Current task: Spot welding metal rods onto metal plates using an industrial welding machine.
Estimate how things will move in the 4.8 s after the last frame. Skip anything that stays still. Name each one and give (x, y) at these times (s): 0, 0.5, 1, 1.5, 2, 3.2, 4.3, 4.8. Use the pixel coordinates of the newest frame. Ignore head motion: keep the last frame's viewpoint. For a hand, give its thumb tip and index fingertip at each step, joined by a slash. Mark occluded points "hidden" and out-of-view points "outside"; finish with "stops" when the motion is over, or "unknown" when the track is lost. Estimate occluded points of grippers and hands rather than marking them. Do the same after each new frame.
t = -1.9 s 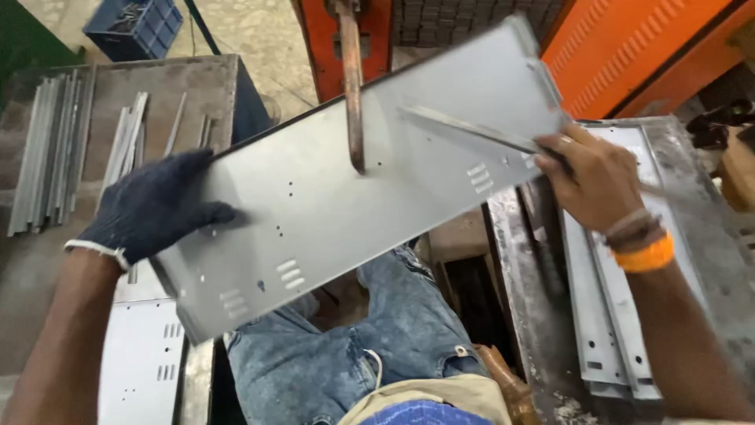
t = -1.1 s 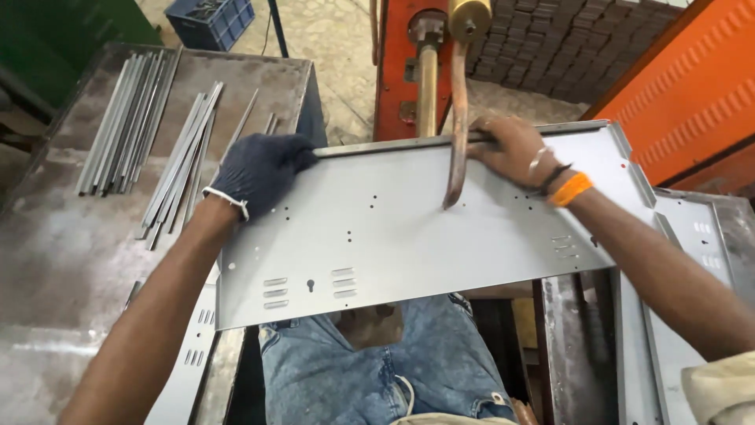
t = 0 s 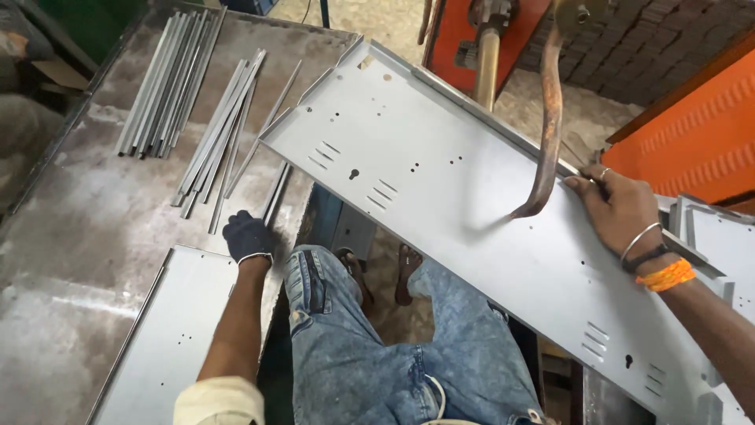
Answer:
grey perforated metal plate: (501, 230) (498, 225) (502, 215) (495, 209) (493, 208) (491, 225) (491, 234) (489, 231)
long metal spacer bar: (549, 159) (538, 147) (538, 141) (538, 139) (537, 139) (508, 143) (517, 154) (514, 153)
thin metal rod: hidden hidden hidden hidden (241, 257) (329, 211) (509, 157) (508, 157)
thin metal rod: (277, 192) (254, 271) (241, 236) (244, 245) (264, 341) stops
left hand: (258, 229)/(254, 232) (246, 280)/(256, 282) (227, 290)/(218, 283) (221, 297)/(208, 297) (193, 287)/(189, 291) (175, 266)/(179, 253) (331, 142)/(330, 134) (320, 131)/(326, 101)
right hand: (573, 180)/(576, 176) (562, 154)/(566, 145) (552, 148)/(557, 137) (553, 147)/(558, 137) (549, 146)/(558, 141) (540, 145)/(545, 139) (552, 163)/(549, 154) (548, 159)/(547, 151)

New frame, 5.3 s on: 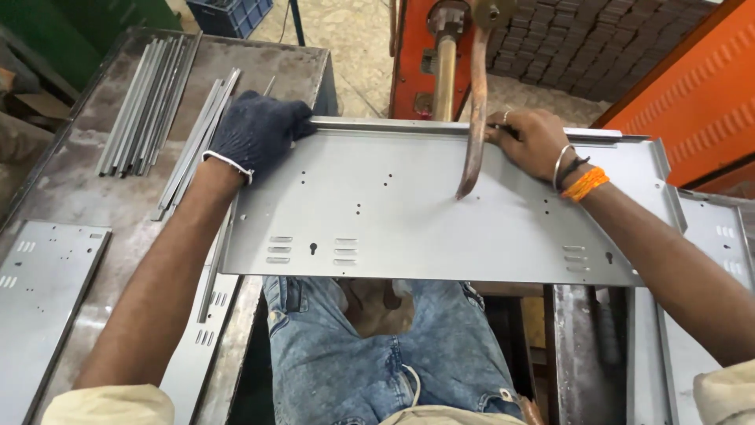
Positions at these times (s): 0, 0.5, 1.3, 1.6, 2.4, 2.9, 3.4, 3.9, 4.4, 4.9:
grey perforated metal plate: (446, 203) (443, 222) (450, 280) (463, 276) (525, 281) (586, 283) (518, 267) (407, 262) (369, 272) (329, 264)
long metal spacer bar: (462, 126) (459, 139) (470, 193) (485, 190) (548, 194) (592, 196) (539, 183) (452, 182) (359, 185) (323, 178)
thin metal rod: (462, 133) (457, 144) (467, 198) (482, 195) (544, 200) (587, 203) (534, 189) (445, 186) (354, 191) (317, 183)
left hand: (308, 127)/(304, 118) (291, 149)/(294, 139) (306, 197)/(298, 189) (319, 190)/(318, 178) (391, 187)/(383, 181) (421, 158)/(427, 134) (394, 188)/(382, 180) (311, 176)/(300, 129) (409, 198)/(392, 191) (384, 189)/(365, 180)
right hand: (492, 132)/(490, 126) (499, 141)/(509, 141) (513, 204)/(528, 205) (515, 201)/(547, 206) (565, 212)/(591, 200) (614, 208)/(641, 200) (561, 197)/(589, 183) (502, 188)/(523, 197) (474, 194)/(491, 194) (466, 197)/(486, 193)

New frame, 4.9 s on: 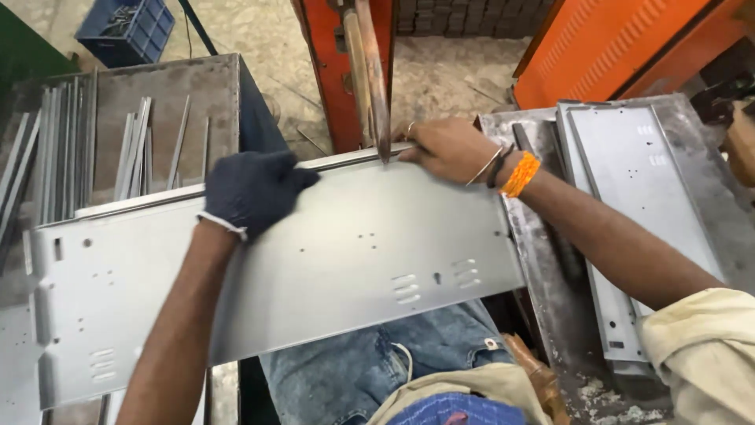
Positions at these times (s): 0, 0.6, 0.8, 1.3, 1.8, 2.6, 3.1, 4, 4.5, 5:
grey perforated metal plate: (289, 266) (262, 281) (256, 278) (247, 276) (342, 311) (334, 302) (327, 311) outside (186, 355) (186, 355)
long metal spacer bar: (254, 183) (230, 198) (222, 203) (223, 201) (316, 246) (351, 229) (424, 209) (357, 240) (394, 245) (526, 245)
thin metal rod: (254, 190) (232, 204) (225, 208) (223, 205) hidden hidden hidden hidden (113, 365) (113, 365)
left hand: (317, 176)/(298, 173) (280, 193)/(262, 187) (269, 200)/(247, 195) (269, 201)/(245, 205) (359, 238)/(336, 235) (307, 272)/(304, 241) (306, 269)/(304, 245) outside (328, 267)/(320, 235) (500, 240)/(510, 218)
right hand: (403, 159)/(423, 150) (425, 155)/(417, 154) (413, 154)/(411, 155) (403, 158)/(407, 159) (440, 227)/(437, 179) (389, 243)/(381, 205) (420, 222)/(426, 199) (376, 245)/(391, 233) (426, 255)/(437, 248) (527, 262)/(544, 252)

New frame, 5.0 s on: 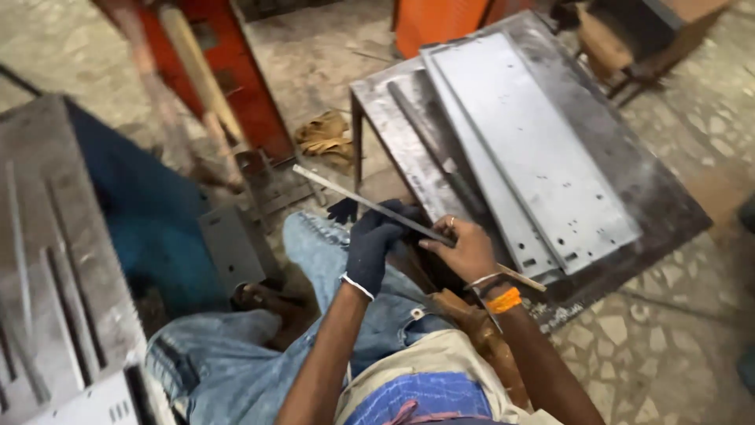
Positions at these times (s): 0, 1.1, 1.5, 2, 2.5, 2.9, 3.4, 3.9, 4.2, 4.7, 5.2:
long metal spacer bar: (419, 228) (468, 170) (581, 162) (373, 155) (445, 105) (351, 113) (224, 113) (232, 89) (249, 83) stops
grey perforated metal plate: (531, 148) (525, 200) (503, 207) (275, 212) (227, 212) (217, 210) (236, 210) (268, 172) (269, 174) (278, 177) (268, 176)
left hand: (393, 230)/(399, 206) (498, 208)/(497, 208) (456, 229)/(458, 190) (246, 307)/(230, 263) (115, 270)/(60, 229) (74, 247)/outside (66, 258)/outside outside (75, 355)/(66, 364) (49, 331)/(48, 336) (80, 344)/(78, 352)
right hand: (424, 245)/(438, 230) (483, 200)/(490, 201) (574, 193)/(586, 203) (392, 224)/(386, 206) (478, 159)/(476, 151) (348, 123)/(351, 109) (239, 104)/(253, 85) (254, 90)/(275, 86) (261, 91)/(273, 79) stops

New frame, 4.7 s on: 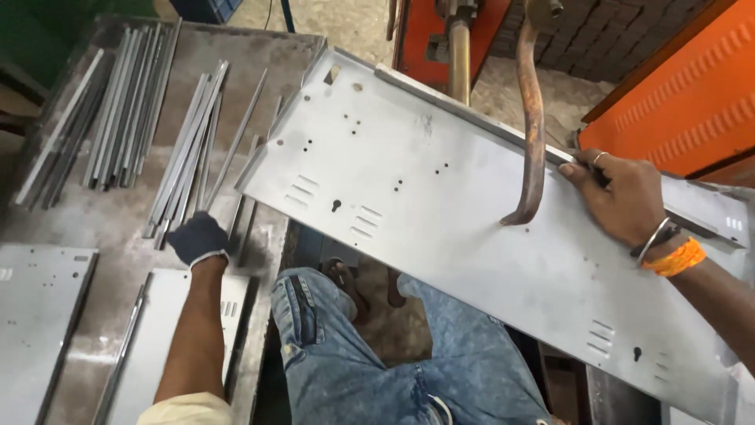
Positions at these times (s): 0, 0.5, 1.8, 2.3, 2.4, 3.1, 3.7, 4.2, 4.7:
long metal spacer bar: (554, 153) (546, 148) (494, 148) (495, 144) (493, 146) (500, 150) (494, 157) (524, 157) (518, 155)
thin metal rod: (237, 213) (237, 213) (310, 237) (314, 227) (310, 237) (314, 249) (405, 193) (438, 187) (498, 161)
grey perforated metal plate: (501, 230) (489, 223) (483, 241) (488, 230) (493, 233) (505, 232) (484, 245) (505, 250) (495, 244)
left hand: (209, 223)/(204, 226) (218, 246)/(212, 250) (287, 181)/(281, 184) (298, 226)/(300, 214) (292, 229)/(296, 218) (286, 232)/(290, 235) (444, 187)/(440, 187) (377, 201)/(366, 189) (438, 159)/(428, 151)
right hand: (566, 168)/(574, 158) (563, 162)/(572, 155) (529, 157)/(534, 142) (532, 152)/(534, 141) (530, 151)/(536, 139) (529, 154)/(535, 137) (542, 159)/(536, 148) (544, 180)/(539, 150) (548, 172)/(542, 147)

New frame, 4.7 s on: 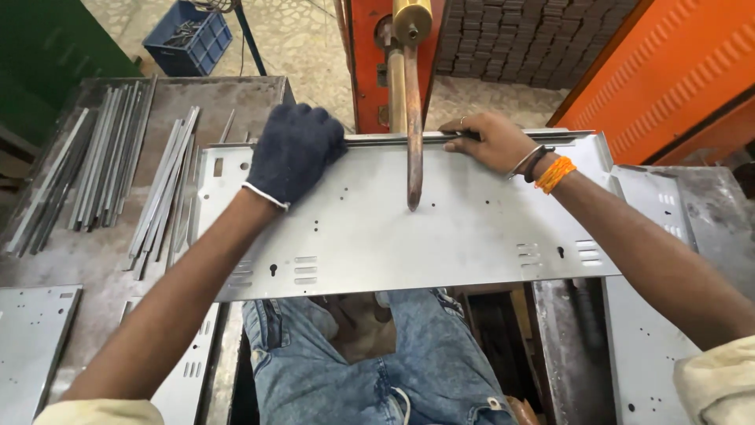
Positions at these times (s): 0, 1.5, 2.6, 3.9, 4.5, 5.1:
long metal spacer bar: (413, 137) (401, 133) (408, 135) (431, 194) (506, 192) (519, 195)
thin metal rod: (395, 143) (403, 140) (409, 142) (431, 200) (505, 199) (519, 202)
grey perforated metal plate: (407, 216) (400, 211) (406, 215) (422, 287) (494, 283) (512, 287)
left hand: (340, 145)/(330, 138) (213, 133)/(224, 112) (257, 158)/(258, 145) (271, 219)/(268, 209) (345, 200)/(342, 193) (360, 184)/(356, 174)
right hand: (446, 150)/(442, 130) (441, 135)/(443, 127) (436, 140)/(440, 128) (465, 200)/(488, 201) (511, 202)/(532, 196) (536, 205)/(550, 192)

